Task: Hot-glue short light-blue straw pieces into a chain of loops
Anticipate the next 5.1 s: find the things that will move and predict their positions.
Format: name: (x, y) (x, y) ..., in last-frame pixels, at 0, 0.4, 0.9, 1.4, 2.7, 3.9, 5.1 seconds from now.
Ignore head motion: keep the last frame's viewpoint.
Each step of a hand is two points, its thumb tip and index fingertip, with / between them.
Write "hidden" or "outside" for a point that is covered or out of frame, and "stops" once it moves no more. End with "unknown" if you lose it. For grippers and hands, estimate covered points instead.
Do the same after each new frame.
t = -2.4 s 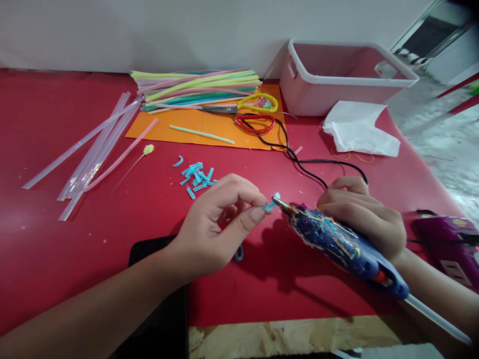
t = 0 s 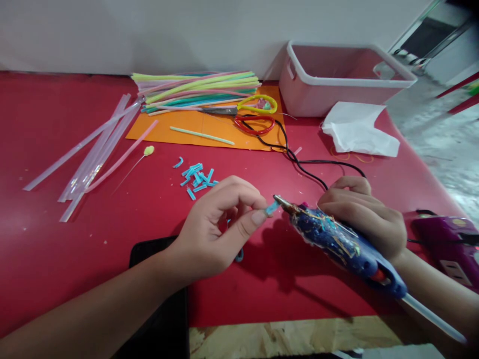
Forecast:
blue hot glue gun: (338, 242) (338, 248) (336, 248) (338, 247) (337, 246) (287, 207) (286, 203)
curved light-blue straw piece: (272, 207) (273, 203) (272, 203) (273, 203) (272, 203) (264, 191) (290, 227)
left hand: (266, 214)/(265, 223) (265, 211)/(265, 220) (265, 210)/(266, 218) (266, 210)/(267, 219) (266, 210)/(267, 219) (263, 200)/(254, 207) (286, 232)/(277, 240)
right hand: (324, 223)/(317, 222) (321, 224)/(316, 226) (318, 224)/(314, 224) (322, 224)/(316, 226) (321, 224)/(316, 224) (314, 202)/(298, 191) (303, 230)/(303, 215)

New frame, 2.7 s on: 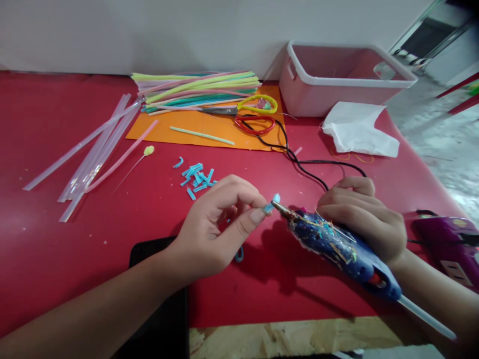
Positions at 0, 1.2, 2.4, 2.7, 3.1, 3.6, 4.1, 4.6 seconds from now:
blue hot glue gun: (338, 246) (287, 207) stops
curved light-blue straw piece: (272, 203) (264, 191) (290, 227) (292, 235) (293, 239) (289, 226) (285, 227) (284, 224)
left hand: (266, 210)/(267, 219) (263, 200)/(254, 207) (286, 232)/(277, 240) (285, 237)/(280, 244) (299, 241)/(279, 249) (271, 218)/(268, 227) (272, 231)/(274, 231) (271, 231)/(274, 234)
right hand: (321, 224)/(316, 224) (314, 202)/(298, 191) (303, 230)/(303, 216) (298, 233)/(296, 224) (301, 236)/(301, 235) (297, 224)/(304, 238) (294, 225)/(301, 238) (291, 226)/(298, 237)

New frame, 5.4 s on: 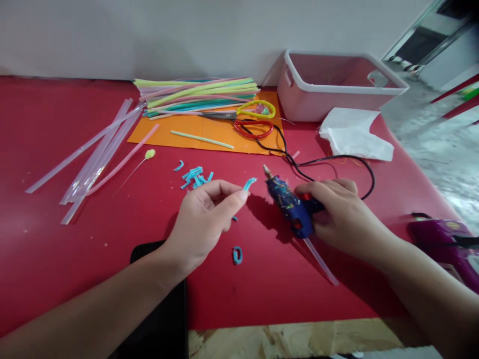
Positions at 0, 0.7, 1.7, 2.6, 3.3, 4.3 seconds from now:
blue hot glue gun: (290, 206) (320, 235) (320, 237) (322, 236) (319, 236) (318, 236)
curved light-blue straw piece: (249, 183) (265, 197) stops
left hand: (246, 192)/(242, 202) (261, 208)/(258, 215) (261, 209)/(255, 221) (263, 211)/(256, 223) (260, 210)/(254, 222) (259, 211)/(252, 223)
right hand: (313, 212)/(296, 198) (311, 224)/(307, 220) (306, 231)/(303, 221) (313, 223)/(307, 221) stops

